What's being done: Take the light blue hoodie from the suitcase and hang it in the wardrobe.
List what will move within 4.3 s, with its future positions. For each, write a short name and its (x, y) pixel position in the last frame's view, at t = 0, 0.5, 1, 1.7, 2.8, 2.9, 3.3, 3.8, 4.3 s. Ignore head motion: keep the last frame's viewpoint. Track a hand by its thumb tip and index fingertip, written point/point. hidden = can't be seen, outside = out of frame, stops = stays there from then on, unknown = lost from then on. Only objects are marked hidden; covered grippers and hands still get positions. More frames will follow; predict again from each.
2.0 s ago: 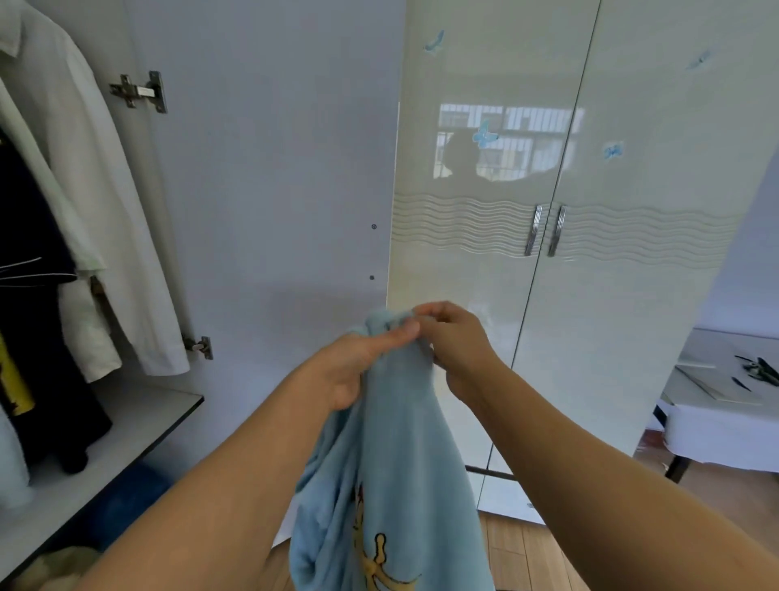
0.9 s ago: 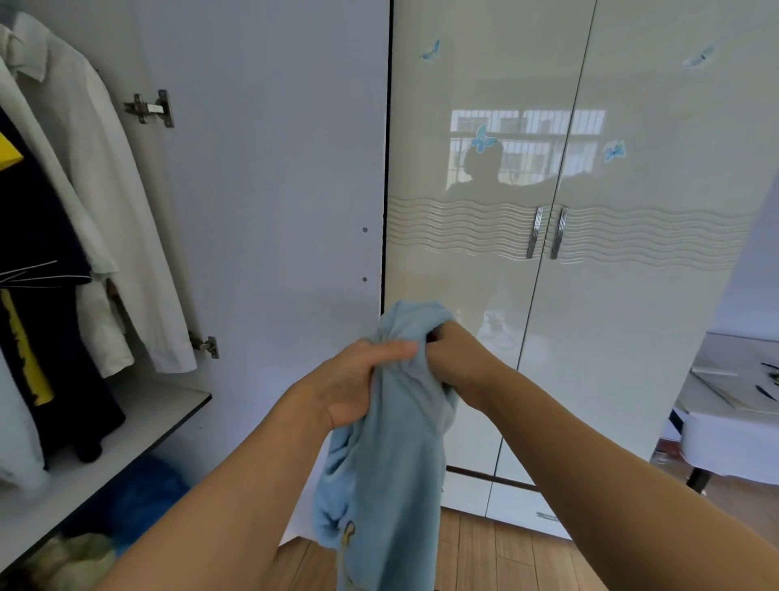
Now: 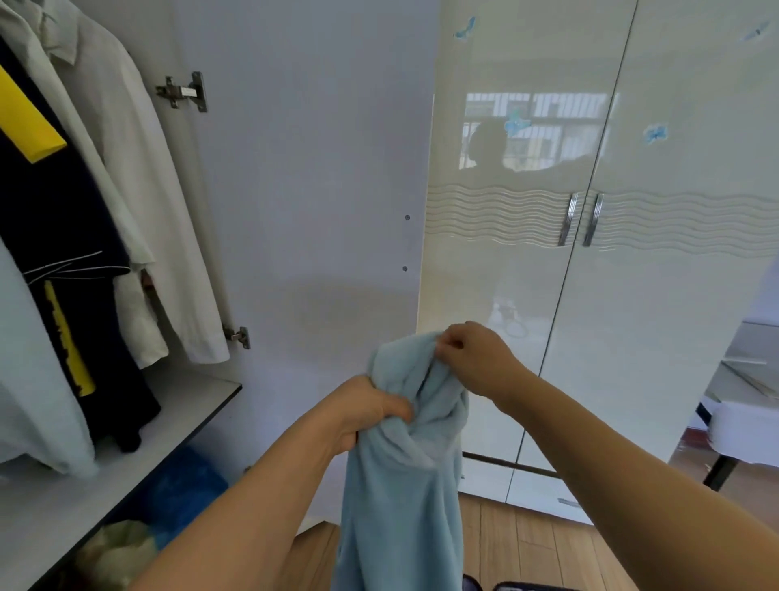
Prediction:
light blue fleece hoodie with cartoon dog: (404, 469) (326, 450) (289, 452) (334, 438) (360, 450) (361, 450) (364, 426) (349, 438) (362, 435)
left hand: (416, 418)/(413, 401) (345, 355)/(360, 360) (308, 319)/(335, 340) (363, 339)/(370, 334) (370, 354)/(394, 350) (370, 348)/(394, 348) (387, 334)/(390, 344) (381, 342)/(385, 339) (372, 325)/(389, 333)
right hand: (440, 343)/(440, 360) (419, 358)/(410, 355) (332, 376)/(343, 361) (378, 361)/(381, 353) (402, 391)/(398, 366) (401, 371)/(408, 368) (452, 283)/(442, 302) (375, 356)/(396, 339) (416, 345)/(399, 337)

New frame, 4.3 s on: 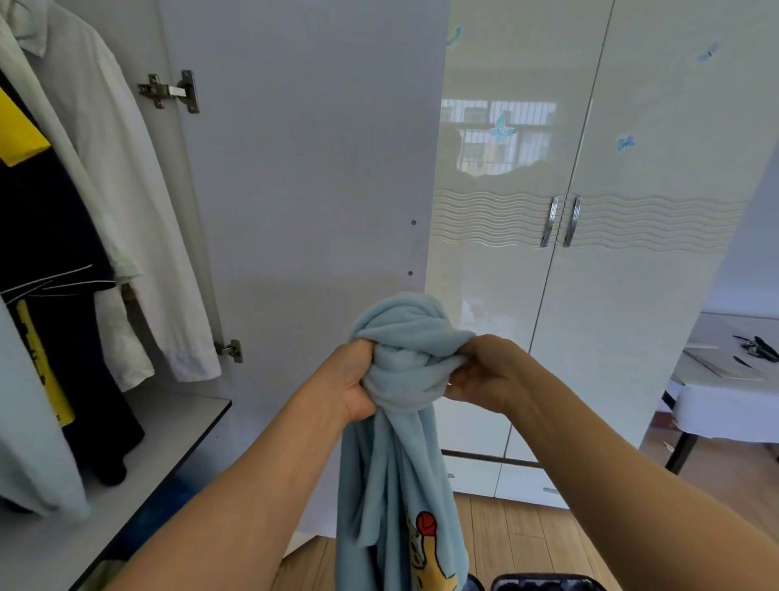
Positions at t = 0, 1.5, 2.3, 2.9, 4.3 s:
light blue fleece hoodie with cartoon dog: (399, 445) (378, 429) (417, 447) (393, 455) (392, 456)
left hand: (400, 332)/(415, 339) (349, 330)/(363, 329) (394, 366)/(377, 369) (410, 304)/(417, 315) (395, 348)/(367, 337)
right hand: (446, 350)/(430, 343) (579, 309)/(618, 326) (468, 236)/(461, 250) (437, 370)/(435, 385) (450, 352)/(442, 347)

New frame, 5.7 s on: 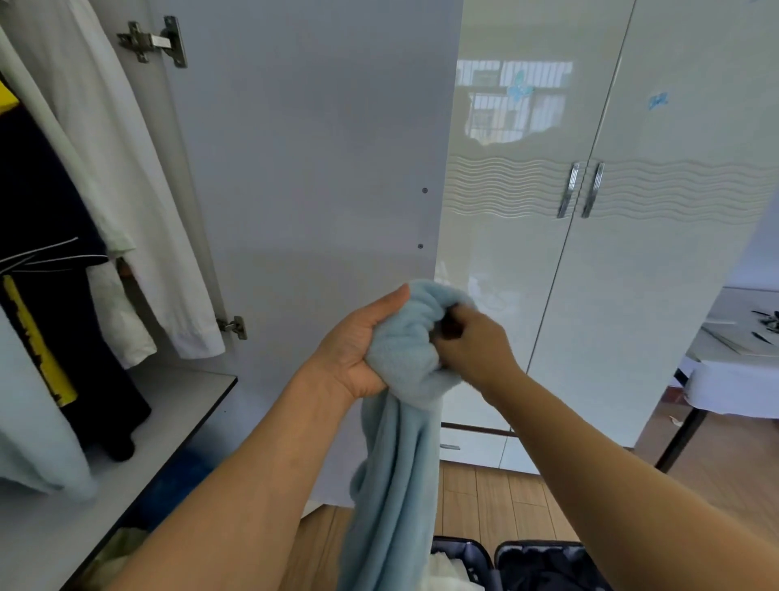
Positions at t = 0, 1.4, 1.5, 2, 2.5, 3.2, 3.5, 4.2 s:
light blue fleece hoodie with cartoon dog: (402, 433) (432, 434) (430, 432) (396, 455) (401, 449) (434, 405) (438, 420) (436, 413)
left hand: (415, 295)/(443, 316) (396, 335)/(415, 307) (408, 338)/(424, 301) (421, 296)/(432, 311) (438, 325)/(381, 296) (408, 280)/(426, 270) (432, 290)/(451, 290) (447, 277)/(403, 250)
right hand: (437, 335)/(437, 327) (487, 333)/(481, 347) (464, 303)/(468, 315) (432, 365)/(419, 317) (470, 294)/(475, 299) (499, 247)/(508, 249) (473, 314)/(450, 300) (486, 277)/(478, 301)

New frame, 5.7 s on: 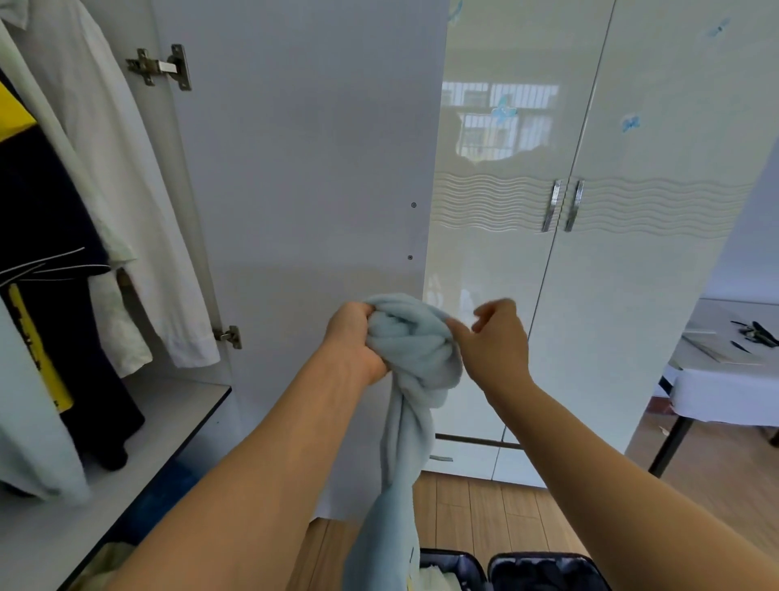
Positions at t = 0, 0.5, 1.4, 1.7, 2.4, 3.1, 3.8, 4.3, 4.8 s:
light blue fleece hoodie with cartoon dog: (408, 426) (415, 425) (427, 413) (427, 410) (453, 347) (453, 421) (423, 376) (441, 406) (410, 391)
left hand: (387, 315)/(412, 315) (454, 332)/(434, 320) (396, 279)/(410, 285) (429, 292)/(416, 284) (485, 383)/(462, 365) (407, 235)/(373, 269) unknown
right hand: (449, 309)/(473, 314) (460, 317)/(449, 310) (430, 307)/(445, 270) (470, 277)/(466, 277) (514, 147)/(507, 126) (489, 310)/(488, 308) (449, 380)/(448, 369) (446, 266)/(429, 268) (417, 268)/(418, 272)

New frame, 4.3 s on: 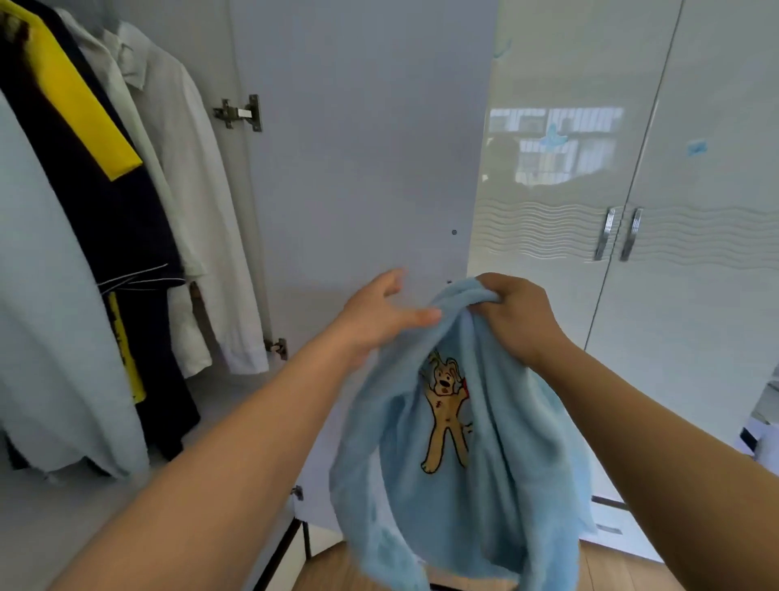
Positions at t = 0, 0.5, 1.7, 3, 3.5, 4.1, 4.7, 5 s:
light blue fleece hoodie with cartoon dog: (469, 433) (437, 413) (119, 256) outside outside outside outside outside
left hand: (440, 309)/(403, 268) (360, 314)/(364, 319) outside outside outside outside outside outside
right hand: (479, 293)/(463, 295) (450, 294)/(451, 298) (160, 106)/(145, 95) outside outside outside outside outside

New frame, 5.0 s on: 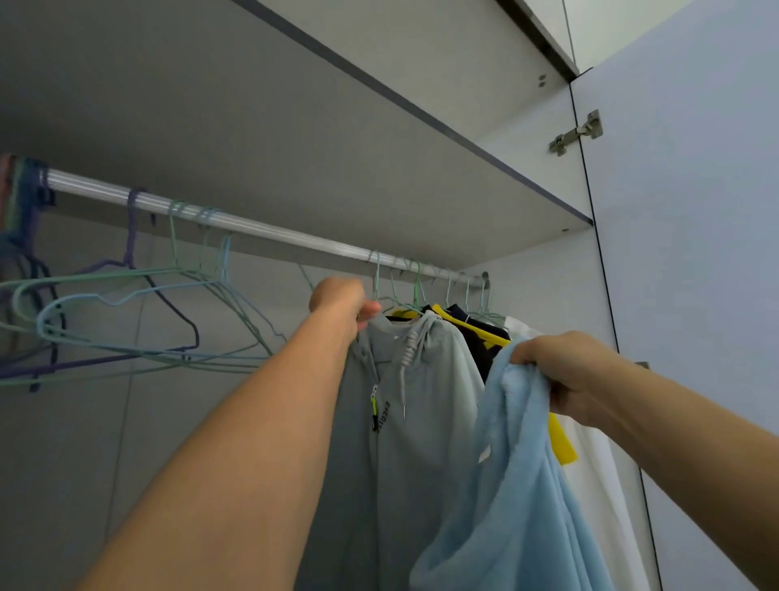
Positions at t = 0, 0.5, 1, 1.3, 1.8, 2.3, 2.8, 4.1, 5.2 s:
light blue fleece hoodie with cartoon dog: (514, 500) outside outside hidden hidden hidden outside outside outside
pale green wire hanger: (329, 317) (384, 371) (596, 437) outside outside outside outside (562, 453) (713, 485)
left hand: (349, 298)/(360, 292) (468, 383)/(480, 383) outside outside outside outside outside (556, 437)/(566, 417) (645, 512)/(643, 554)
right hand: (510, 368)/(509, 360) (590, 423)/(594, 427) outside outside outside outside outside outside outside

